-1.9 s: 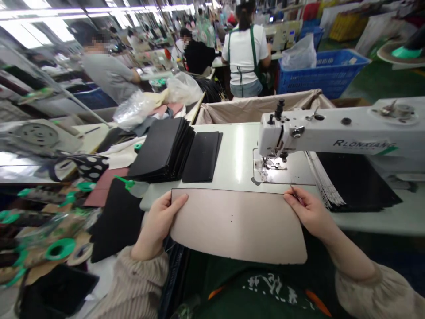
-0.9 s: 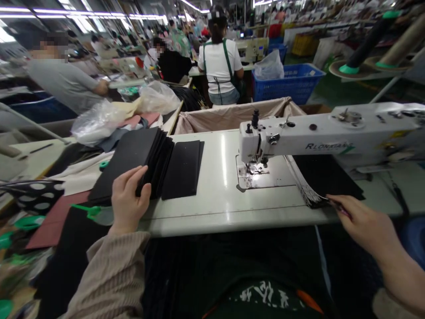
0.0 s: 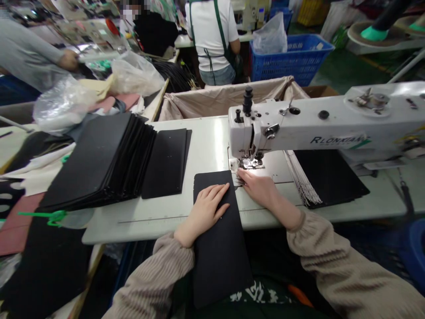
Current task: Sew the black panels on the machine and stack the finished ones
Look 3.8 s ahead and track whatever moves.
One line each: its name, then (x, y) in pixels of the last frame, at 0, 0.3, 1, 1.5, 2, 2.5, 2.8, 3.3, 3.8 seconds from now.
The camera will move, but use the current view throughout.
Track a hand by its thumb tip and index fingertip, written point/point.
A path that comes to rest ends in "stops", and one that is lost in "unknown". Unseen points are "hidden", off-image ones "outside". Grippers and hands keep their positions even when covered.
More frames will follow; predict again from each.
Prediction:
black panel with beige back: (219, 237) (228, 218) (228, 220) (232, 216) (230, 215) (230, 215) (229, 215) (229, 208) (228, 194)
left hand: (228, 204)/(230, 186) (240, 194)/(241, 177) (238, 190)/(239, 181) (240, 190)/(242, 175) (239, 192)/(242, 174) (239, 191)/(241, 172) (239, 190)/(241, 173) (237, 188)/(241, 177) (236, 186)/(242, 175)
right hand: (246, 183)/(238, 171) (253, 185)/(247, 174) (251, 185)/(243, 172) stops

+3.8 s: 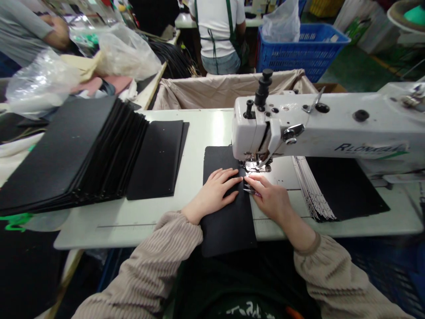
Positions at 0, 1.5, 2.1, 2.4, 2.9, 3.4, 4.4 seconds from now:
black panel with beige back: (227, 198) (222, 152) (221, 139) (221, 138) (222, 138) (222, 140) (234, 224)
small thread snips: (250, 189) (249, 189) (250, 189) (251, 190) (251, 190) (251, 188) (325, 252)
left hand: (237, 192)/(244, 180) (235, 188)/(243, 179) (235, 184)/(241, 170) (237, 184)/(240, 169) (238, 184)/(241, 168) (238, 177)/(236, 159) (265, 245)/(260, 227)
right hand: (254, 191)/(246, 178) (255, 192)/(246, 178) (256, 192)/(246, 179) (256, 192)/(247, 179) (255, 192)/(247, 179) (256, 191)/(248, 180) (317, 249)/(308, 237)

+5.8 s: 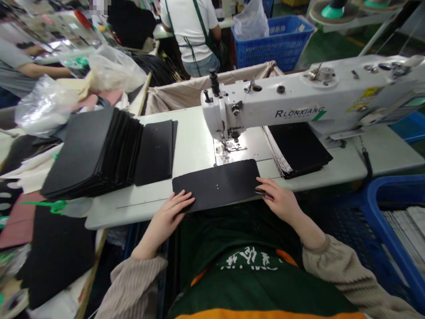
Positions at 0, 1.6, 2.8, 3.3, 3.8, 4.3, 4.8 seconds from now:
black panel with beige back: (216, 185) (72, 152) (78, 151) stops
black panel with beige back: (299, 145) (299, 145) (212, 212) (218, 197) (220, 196) (221, 195) (220, 191)
small thread snips: (263, 193) hidden (225, 164) (230, 164) stops
left hand: (189, 211)/(194, 201) (90, 173)/(93, 159) (209, 181)/(213, 166) (222, 166)/(223, 153) stops

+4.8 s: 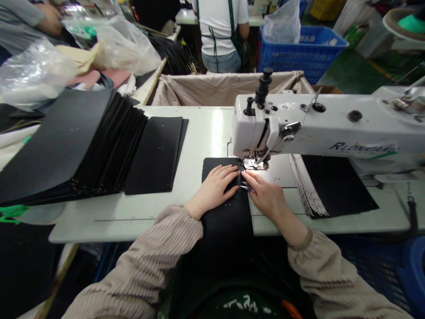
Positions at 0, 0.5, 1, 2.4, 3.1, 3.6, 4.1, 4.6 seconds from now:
black panel with beige back: (226, 213) (225, 199) (224, 181) (219, 144) (220, 137) (219, 137) (220, 138) (185, 209)
left hand: (238, 187)/(242, 173) (236, 186)/(241, 175) (235, 185)/(242, 176) (234, 181)/(240, 172) (236, 179)/(239, 166) (234, 175)/(239, 165) (233, 172)/(235, 156) (200, 219)/(202, 210)

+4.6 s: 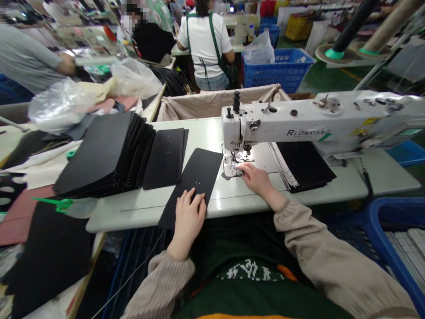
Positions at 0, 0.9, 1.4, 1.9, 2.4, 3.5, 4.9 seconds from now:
black panel with beige back: (193, 188) (227, 195) (230, 194) (228, 192) (221, 228) (96, 149) (101, 149)
black panel with beige back: (304, 163) (304, 163) (304, 163) (304, 163) (304, 163) (304, 163) (220, 207)
small thread snips: (242, 172) (287, 213) (273, 204) (275, 203) (276, 188) (308, 191) (240, 175)
left hand: (204, 200)/(205, 196) (267, 204)/(266, 204) (268, 205)/(266, 207) (214, 222)/(214, 212) (163, 210)/(164, 206) (116, 173)/(121, 159) (228, 181)/(231, 169)
right hand: (244, 175)/(238, 168) (283, 213)/(282, 209) (275, 209)/(276, 212) (271, 208)/(270, 194) (266, 192)/(265, 191) (300, 189)/(301, 175) (244, 175)/(238, 165)

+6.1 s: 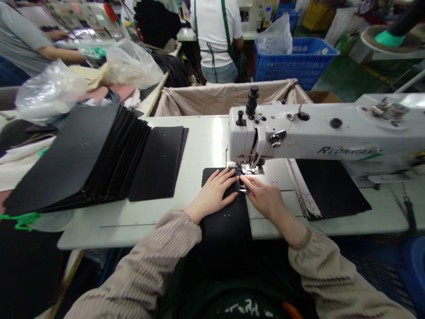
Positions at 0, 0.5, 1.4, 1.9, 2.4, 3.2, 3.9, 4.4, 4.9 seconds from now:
black panel with beige back: (226, 222) (225, 220) (223, 190) (222, 175) (219, 162) (218, 145) stops
left hand: (237, 194)/(240, 179) (235, 193)/(240, 182) (234, 192)/(241, 183) (233, 191)/(240, 183) (232, 189)/(240, 182) (234, 184)/(237, 172) (236, 184)/(238, 171) (236, 184)/(237, 169) (236, 184)/(235, 167)

